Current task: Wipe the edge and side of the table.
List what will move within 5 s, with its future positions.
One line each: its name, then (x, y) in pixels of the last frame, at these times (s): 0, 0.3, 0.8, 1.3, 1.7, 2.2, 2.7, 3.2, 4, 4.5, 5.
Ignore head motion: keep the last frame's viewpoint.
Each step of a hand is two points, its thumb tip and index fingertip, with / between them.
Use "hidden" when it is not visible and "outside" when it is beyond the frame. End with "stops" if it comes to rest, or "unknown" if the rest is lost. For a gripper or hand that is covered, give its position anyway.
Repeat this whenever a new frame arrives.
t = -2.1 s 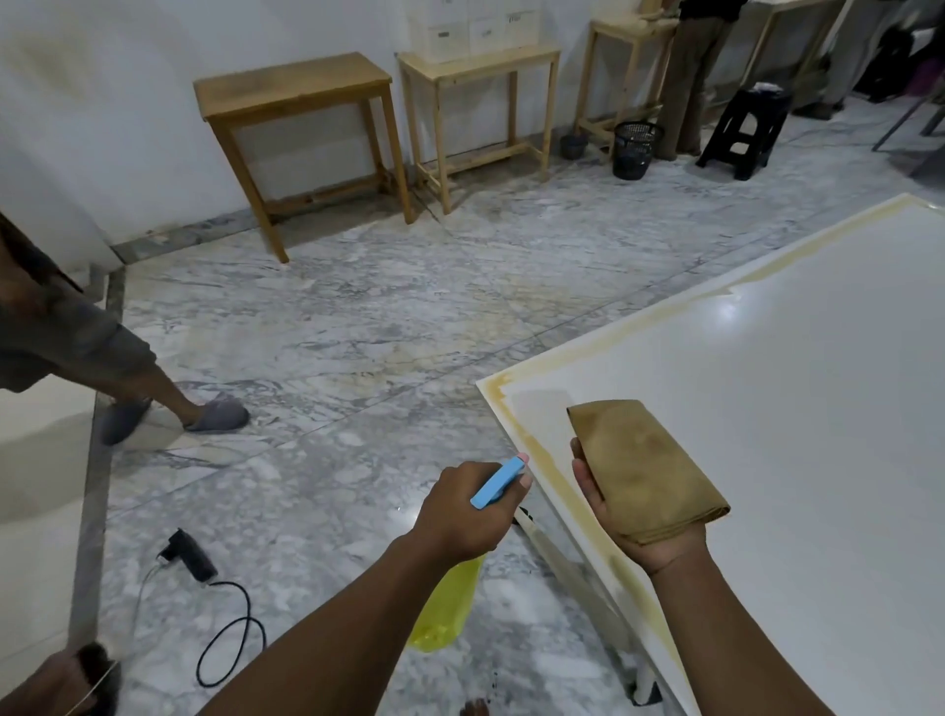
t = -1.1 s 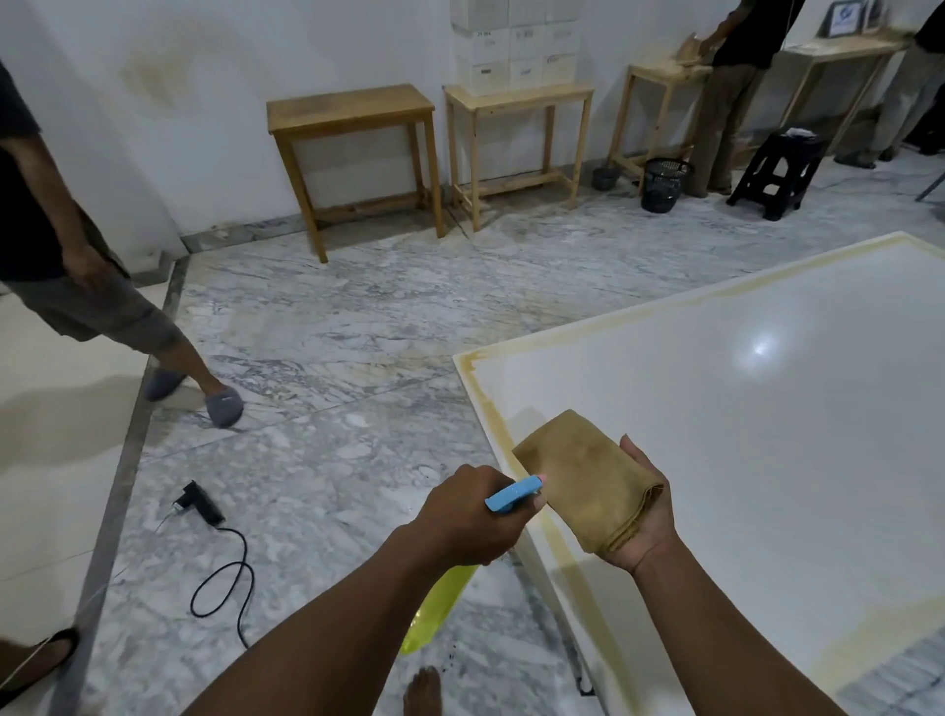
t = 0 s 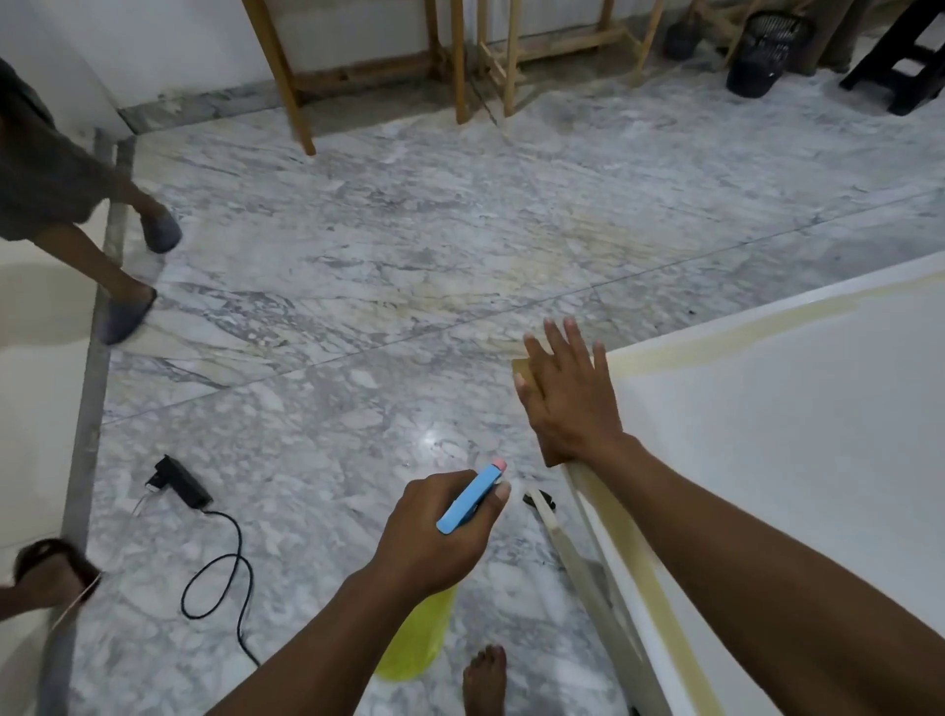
yellow spray bottle with blue trigger head: (436, 602) (460, 626) outside outside outside outside outside outside outside outside outside
folded tan cloth: (555, 406) (570, 407) (561, 406) (588, 463) (674, 650) outside outside outside (556, 419) (662, 644) outside
left hand: (503, 481)/(474, 518) (527, 505)/(499, 541) (560, 637)/(531, 637) (569, 648)/(539, 664) outside outside outside outside (500, 598)/(471, 632) outside outside
right hand: (522, 381)/(532, 336) (527, 402)/(529, 358) (542, 415)/(540, 369) (568, 495)/(567, 435) (654, 702)/(648, 613) outside outside outside (540, 447)/(524, 396) (634, 684)/(623, 613) outside

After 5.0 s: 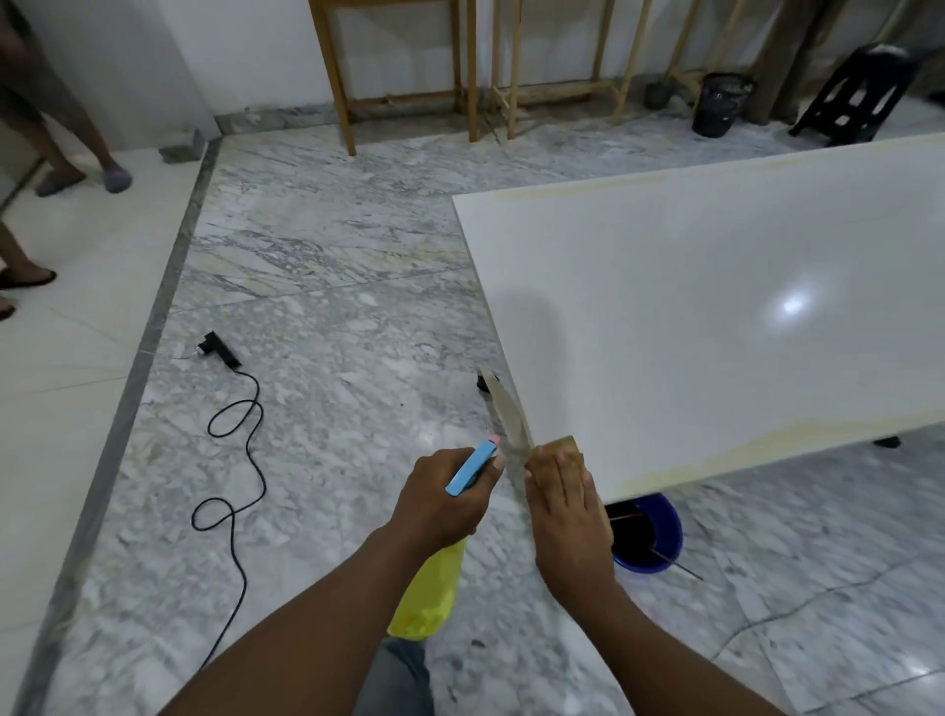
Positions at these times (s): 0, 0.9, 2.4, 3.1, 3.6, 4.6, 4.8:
yellow spray bottle with blue trigger head: (440, 561) (482, 432) outside outside outside outside outside
folded tan cloth: (561, 481) (585, 335) (646, 473) (829, 418) outside outside outside
left hand: (500, 458)/(475, 489) (549, 333)/(505, 379) (842, 618)/(859, 652) outside outside outside outside
right hand: (554, 529)/(537, 469) (606, 294)/(563, 319) (675, 487)/(630, 484) (860, 438)/(816, 429) outside/(937, 392) outside outside

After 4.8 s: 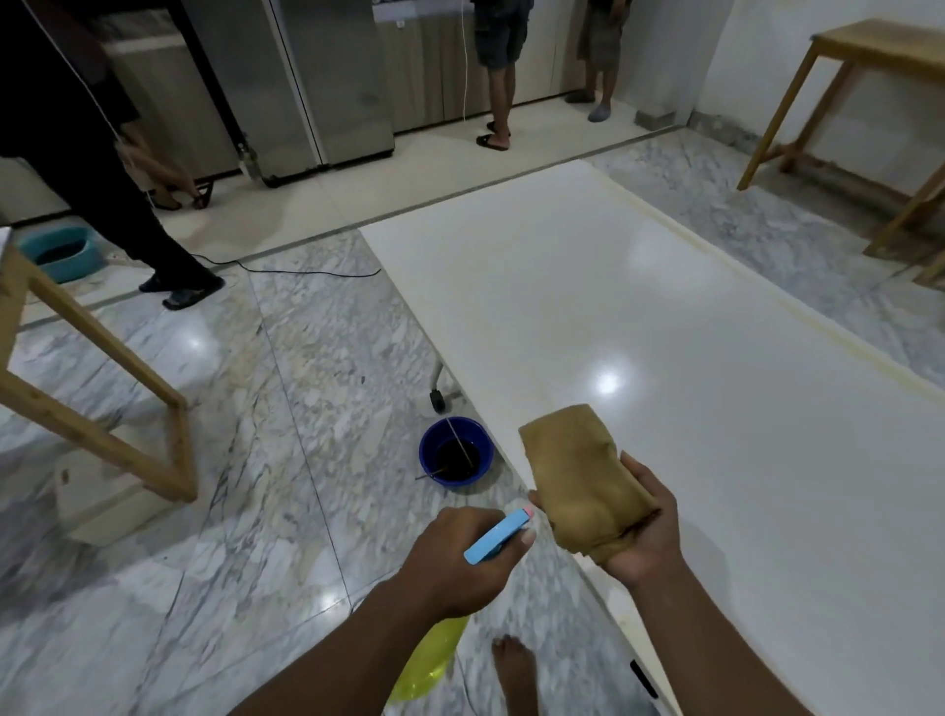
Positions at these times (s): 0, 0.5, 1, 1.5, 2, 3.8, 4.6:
yellow spray bottle with blue trigger head: (447, 627) (443, 488) (462, 487) (481, 645) outside outside (298, 556)
folded tan cloth: (583, 481) (517, 349) (522, 374) (569, 504) (661, 669) outside (462, 422)
left hand: (530, 526)/(492, 561) (493, 404)/(468, 440) (502, 402)/(486, 427) (530, 532)/(505, 567) outside outside (359, 432)/(352, 469)
right hand: (615, 462)/(571, 468) (514, 342)/(503, 338) (513, 380)/(503, 355) (559, 520)/(542, 480) (653, 705)/(628, 635) outside (455, 379)/(436, 411)

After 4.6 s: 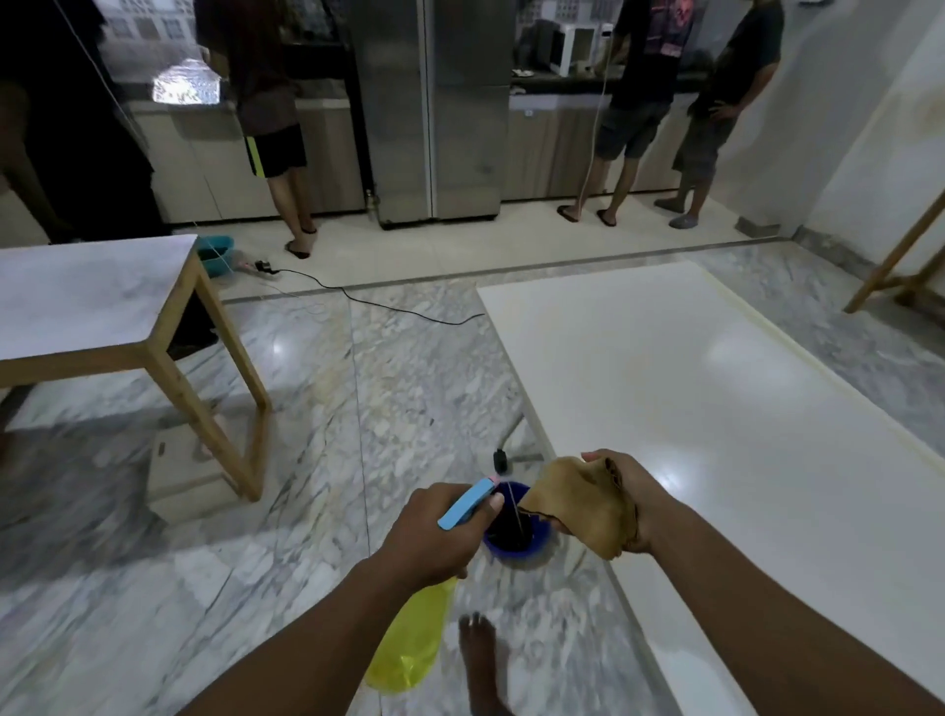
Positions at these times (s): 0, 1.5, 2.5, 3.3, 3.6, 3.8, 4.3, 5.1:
yellow spray bottle with blue trigger head: (425, 599) (444, 490) outside outside outside outside outside outside
folded tan cloth: (582, 503) (547, 419) outside hidden outside outside outside outside
left hand: (499, 492)/(483, 526) (497, 432)/(483, 454) outside unknown
right hand: (583, 460)/(556, 485) (536, 450)/(529, 407) outside unknown

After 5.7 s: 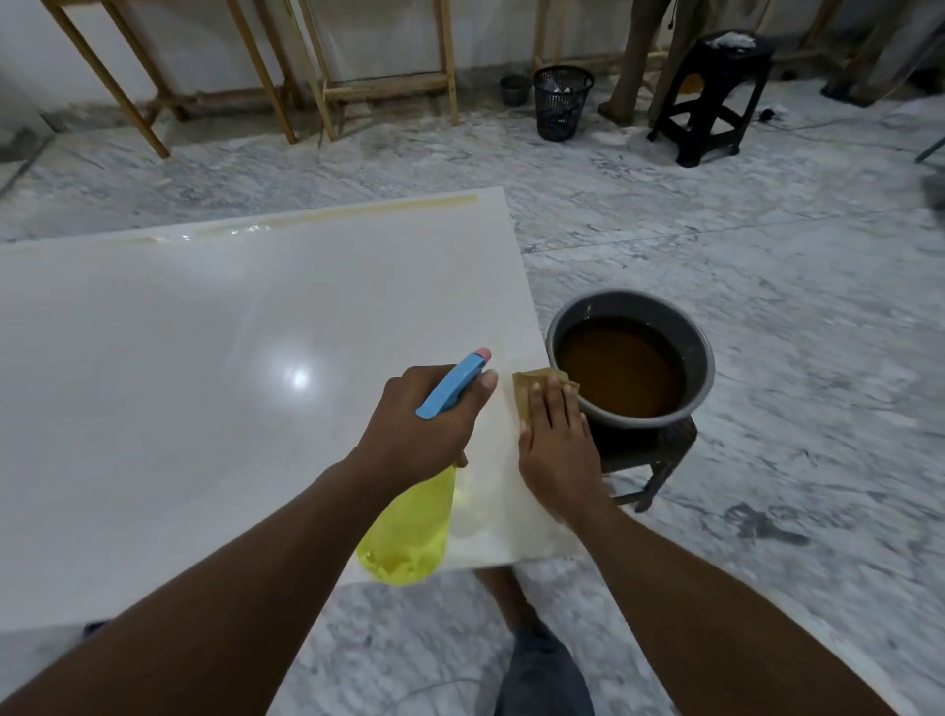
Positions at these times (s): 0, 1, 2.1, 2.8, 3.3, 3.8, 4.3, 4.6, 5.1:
yellow spray bottle with blue trigger head: (424, 490) (402, 487) (400, 295) (393, 462) (404, 584) (435, 443) (446, 260) (443, 253) (450, 324)
folded tan cloth: (548, 413) (539, 381) (485, 218) (520, 411) (537, 550) (577, 365) (510, 190) (488, 209) (511, 304)
left hand: (495, 372)/(496, 382) (511, 376)/(461, 419) (439, 220)/(426, 257) (457, 353)/(441, 380) (482, 457)/(461, 496) (541, 360)/(494, 390) (496, 189)/(478, 219) (495, 182)/(478, 216) (508, 246)/(491, 274)
right hand: (527, 421)/(541, 383) (588, 345)/(536, 359) (464, 218)/(471, 198) (490, 425)/(503, 387) (542, 559)/(520, 533) (617, 333)/(577, 343) (514, 161)/(505, 176) (491, 195)/(496, 182) (511, 293)/(520, 267)

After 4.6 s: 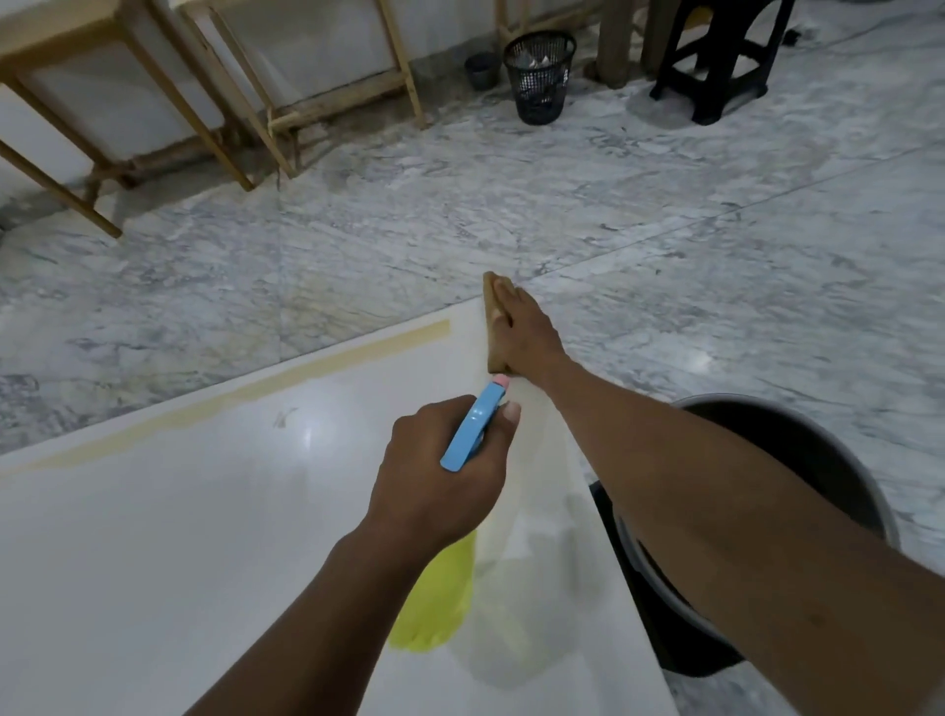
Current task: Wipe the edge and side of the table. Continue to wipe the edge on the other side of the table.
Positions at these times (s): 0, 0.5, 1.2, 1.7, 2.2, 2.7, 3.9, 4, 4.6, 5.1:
yellow spray bottle with blue trigger head: (447, 558) outside outside hidden hidden outside (709, 109) (654, 108) (381, 107) (177, 153)
folded tan cloth: (495, 325) (567, 521) outside outside hidden outside outside outside (297, 30) (94, 135)
left hand: (515, 397)/(493, 426) (575, 570)/(544, 586) outside unknown
right hand: (496, 308)/(498, 279) (566, 508)/(570, 451) outside outside unknown

